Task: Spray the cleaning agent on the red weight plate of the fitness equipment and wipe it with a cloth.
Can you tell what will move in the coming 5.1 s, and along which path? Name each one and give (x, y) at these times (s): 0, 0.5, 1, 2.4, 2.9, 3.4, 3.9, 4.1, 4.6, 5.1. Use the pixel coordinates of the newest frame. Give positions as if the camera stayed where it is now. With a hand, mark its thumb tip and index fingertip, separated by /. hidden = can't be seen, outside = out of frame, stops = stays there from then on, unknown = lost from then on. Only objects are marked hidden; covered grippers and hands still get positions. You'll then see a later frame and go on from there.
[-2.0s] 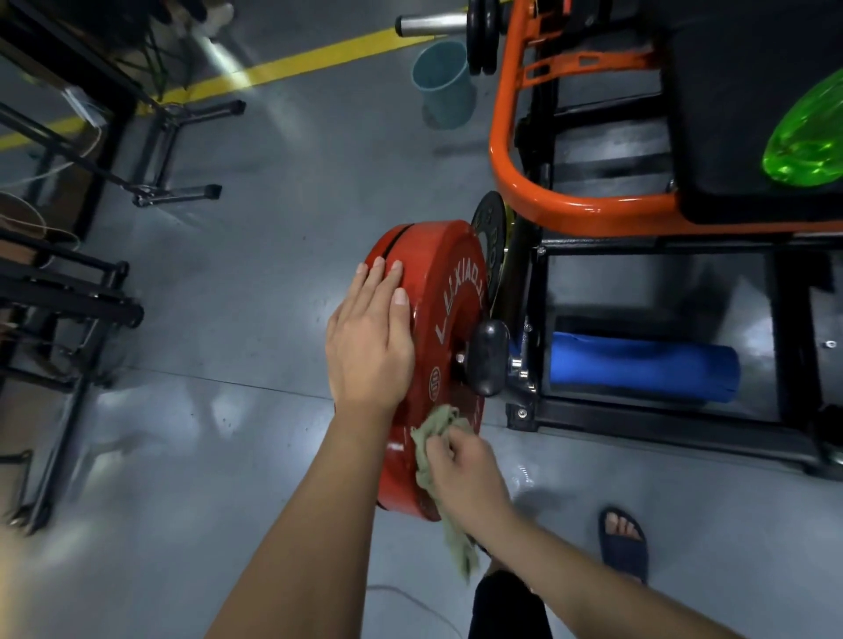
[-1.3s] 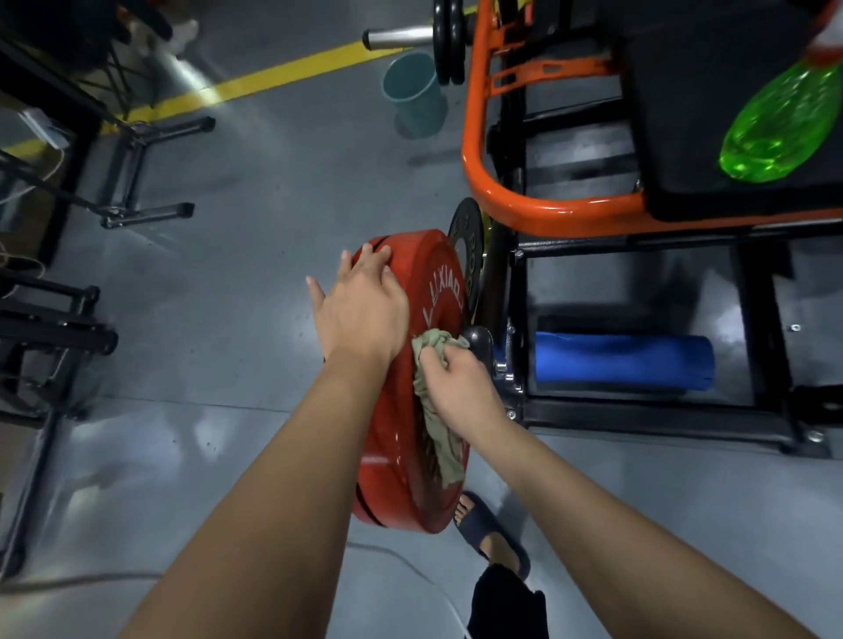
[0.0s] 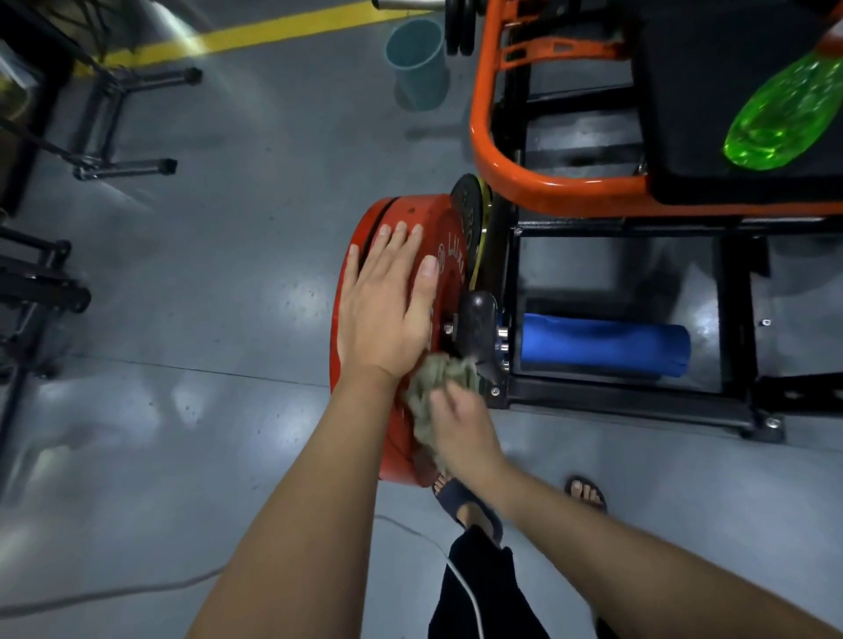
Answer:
light green cloth: (435, 389) (444, 346) (436, 358) (440, 332) (443, 326) (439, 333) (447, 406) (430, 381) (452, 457) (645, 343)
red weight plate: (424, 336) (421, 351) (417, 331) (412, 345) (419, 347) (417, 341) (416, 341) (409, 333) (414, 339) (420, 279)
left hand: (423, 255)/(415, 225) (426, 223)/(424, 210) (383, 290)/(374, 250) (404, 227)/(413, 203) (415, 292)/(407, 245) (429, 187)/(415, 211) (428, 236)/(412, 206) (423, 181)/(413, 205) (434, 234)/(418, 201) (583, 232)/(574, 221)
right hand: (429, 388)/(428, 418) (442, 313)/(446, 346) (430, 355)/(417, 378) (435, 342)/(433, 368) (435, 319)/(432, 355) (441, 319)/(436, 354) (451, 371)/(436, 395) (434, 367)/(438, 397) (448, 393)/(439, 419) (650, 324)/(637, 353)

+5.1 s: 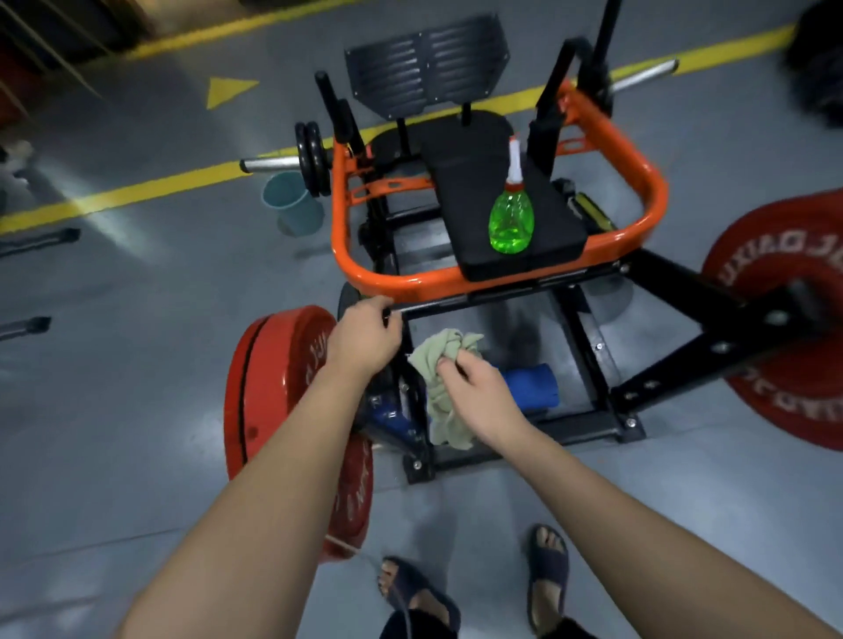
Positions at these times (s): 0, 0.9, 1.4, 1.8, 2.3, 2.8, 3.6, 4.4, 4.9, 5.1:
light green cloth: (440, 375) (478, 203) (487, 192) (557, 207) outside outside outside (549, 191) (493, 193) (496, 189)
green spray bottle: (511, 215) (511, 215) (513, 224) (564, 272) outside outside outside (637, 230) (534, 219) (531, 222)
left hand: (395, 314)/(393, 308) (469, 212)/(479, 207) (478, 198)/(496, 189) (555, 195)/(566, 200) outside outside outside (542, 186)/(545, 178) (485, 188)/(496, 183) (490, 185)/(499, 184)
right hand: (440, 363)/(436, 384) (535, 210)/(551, 173) (505, 187)/(515, 145) (588, 208)/(579, 209) outside outside outside (655, 202)/(655, 188) (529, 179)/(534, 180) (522, 186)/(528, 171)

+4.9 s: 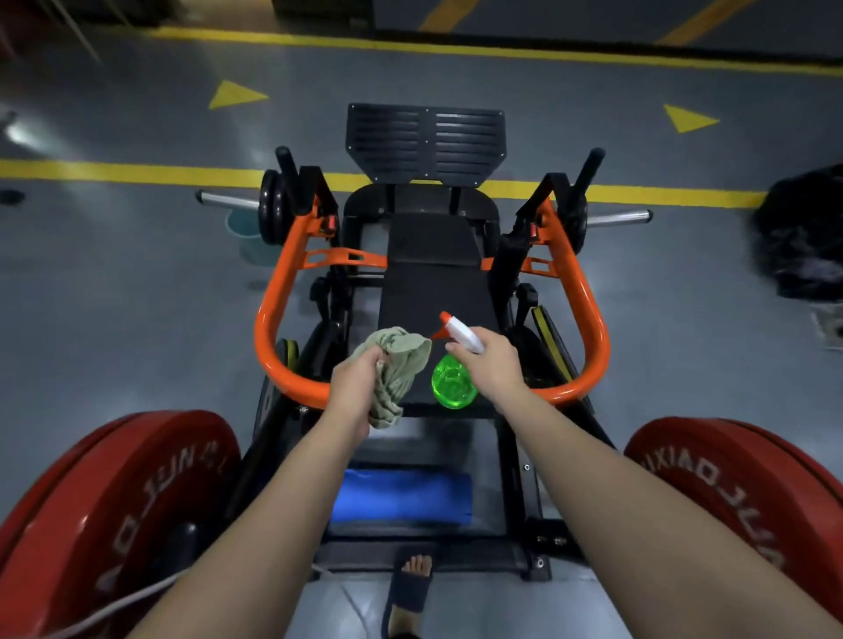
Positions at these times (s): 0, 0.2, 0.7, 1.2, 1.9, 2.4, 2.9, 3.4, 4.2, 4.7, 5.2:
light green cloth: (395, 368) (401, 363) (518, 371) outside (746, 426) (830, 511) (769, 440) (822, 498) (838, 522) (835, 535) (751, 436)
red weight plate: (731, 507) (731, 507) (731, 507) (731, 507) (736, 578) (790, 606) (766, 590) (786, 606) (788, 604) (775, 594) (765, 590)
left hand: (388, 359)/(402, 358) (394, 358)/(407, 356) (510, 361)/(522, 356) (799, 407)/(827, 468) (702, 519)/(688, 515) (714, 505)/(692, 515) (711, 500)/(695, 500) (722, 498)/(700, 484) (713, 500)/(698, 502) stops
right hand: (450, 346)/(457, 345) (442, 348)/(456, 328) (579, 370)/(583, 346) outside (755, 429)/(748, 424) outside/(822, 497) (779, 444)/(775, 453) (831, 522)/(826, 491) outside outside (766, 452)/(755, 433)

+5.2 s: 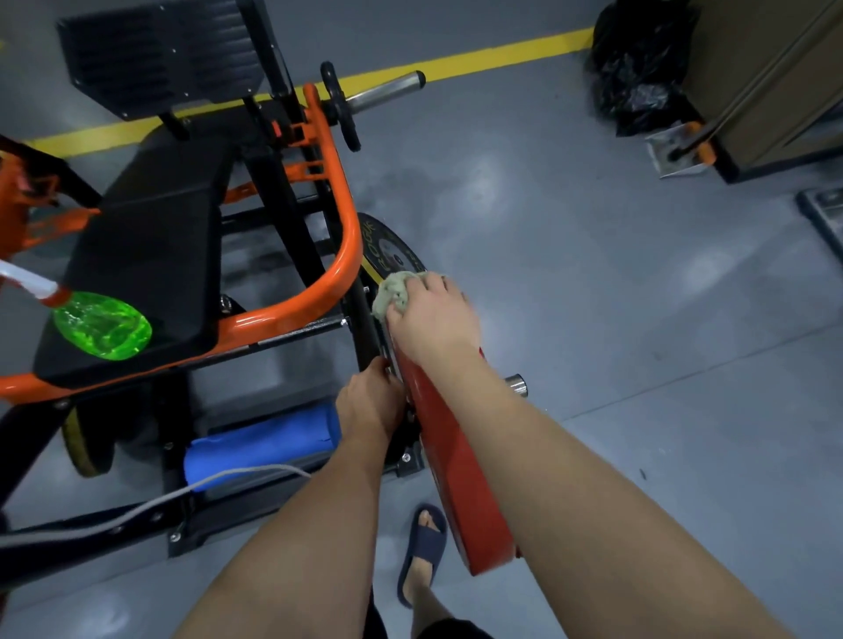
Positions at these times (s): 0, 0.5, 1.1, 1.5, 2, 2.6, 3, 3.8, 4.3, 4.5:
light green cloth: (394, 292) (416, 336) (422, 344) (430, 350) (395, 290) (193, 391) (141, 357) (404, 408) (588, 526) outside
green spray bottle: (97, 323) (97, 323) (97, 323) (97, 323) (97, 323) (97, 323) (119, 322) (285, 402) (257, 449) (275, 505)
red weight plate: (448, 435) (447, 442) (449, 443) (446, 439) (447, 439) (443, 413) stops
left hand: (388, 372)/(390, 372) (392, 368)/(392, 364) (395, 367)/(396, 365) (400, 366)/(400, 365) (377, 373)/(390, 360) (57, 350)/(61, 352) (69, 277)/(0, 258) (324, 358)/(328, 356) (334, 439)/(328, 442) (361, 509)/(346, 513)
right hand: (398, 305)/(410, 287) (424, 364)/(432, 334) (427, 375)/(441, 339) (429, 387)/(444, 343) (401, 299)/(414, 286) (198, 325)/(224, 341) (149, 320)/(165, 330) (456, 416)/(464, 408) (697, 580)/(691, 565) outside

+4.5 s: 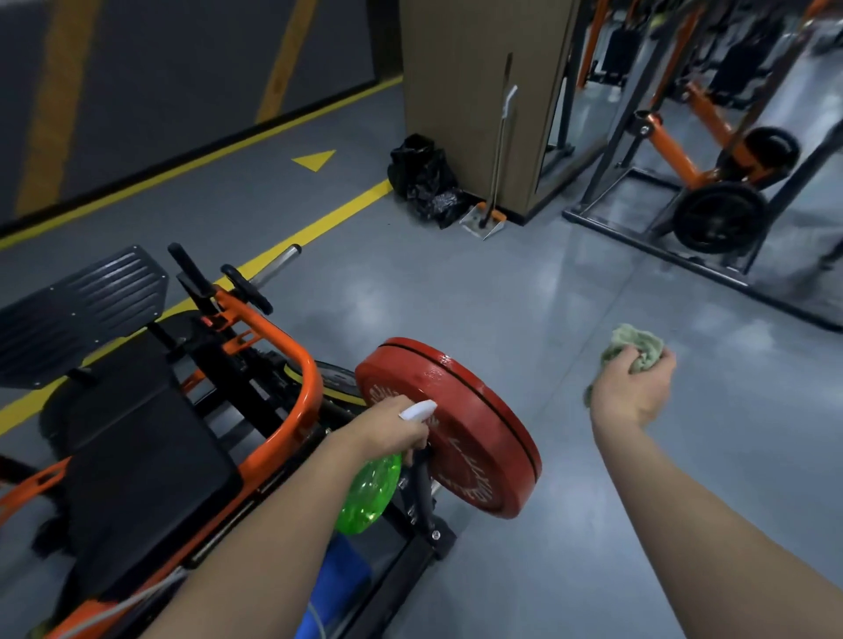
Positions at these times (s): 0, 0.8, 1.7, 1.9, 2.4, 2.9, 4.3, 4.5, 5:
light green cloth: (628, 349) (523, 371) (157, 443) (160, 445) (202, 419) (400, 359) (364, 352) (381, 345) (370, 345)
green spray bottle: (370, 487) (369, 507) (155, 496) (170, 495) (137, 481) (139, 497) stops
left hand: (421, 439)/(415, 449) (404, 451)/(402, 453) (110, 457)/(108, 462) (134, 464)/(113, 465) (119, 463)/(94, 482) (321, 359)/(308, 362) (385, 362)/(357, 344) (409, 365)/(358, 347) (410, 369)/(360, 345)
right hand: (637, 353)/(648, 347) (525, 377)/(530, 362) (164, 427)/(168, 414) (161, 433)/(166, 420) (214, 404)/(215, 389) (415, 375)/(418, 354) (372, 346)/(372, 351) (397, 346)/(395, 349) (371, 342)/(387, 351)

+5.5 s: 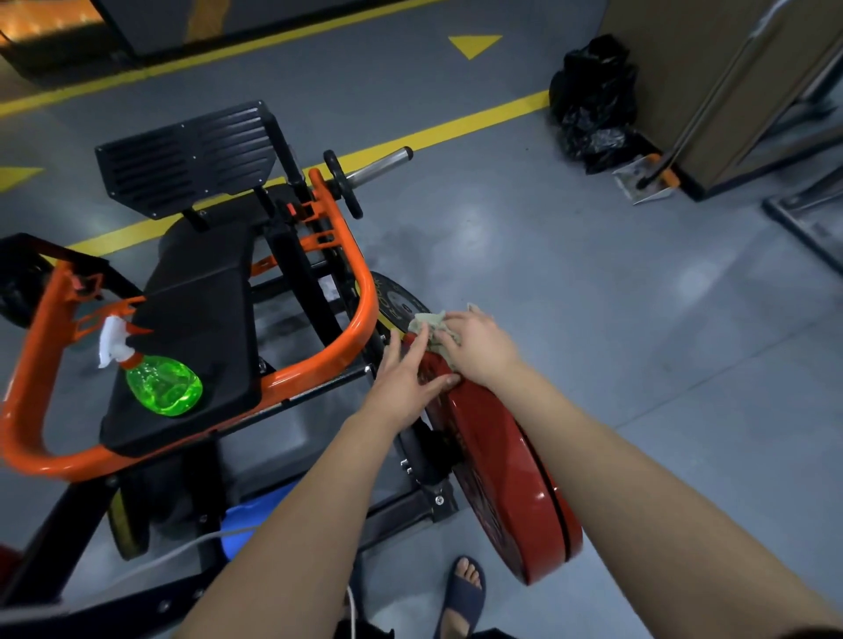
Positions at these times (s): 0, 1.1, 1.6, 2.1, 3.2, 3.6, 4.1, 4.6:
light green cloth: (432, 328) (431, 327) (434, 333) (451, 339) (461, 362) (462, 377) (424, 336) (429, 344)
red weight plate: (485, 455) (476, 464) (486, 471) (486, 474) (485, 471) (483, 463) (483, 470) (493, 474)
left hand: (458, 376)/(423, 319) (408, 347)/(395, 323) (426, 398)/(433, 370) (427, 399)/(443, 364) (421, 402)/(429, 349) (412, 387)/(429, 335) (391, 405)/(413, 357) (417, 428)/(448, 381)
right hand: (441, 331)/(443, 329) (431, 337)/(450, 329) (440, 344)/(451, 328) (473, 366)/(472, 345) (473, 401)/(472, 367) (482, 428)/(486, 389) (436, 347)/(446, 335) (448, 352)/(450, 344)

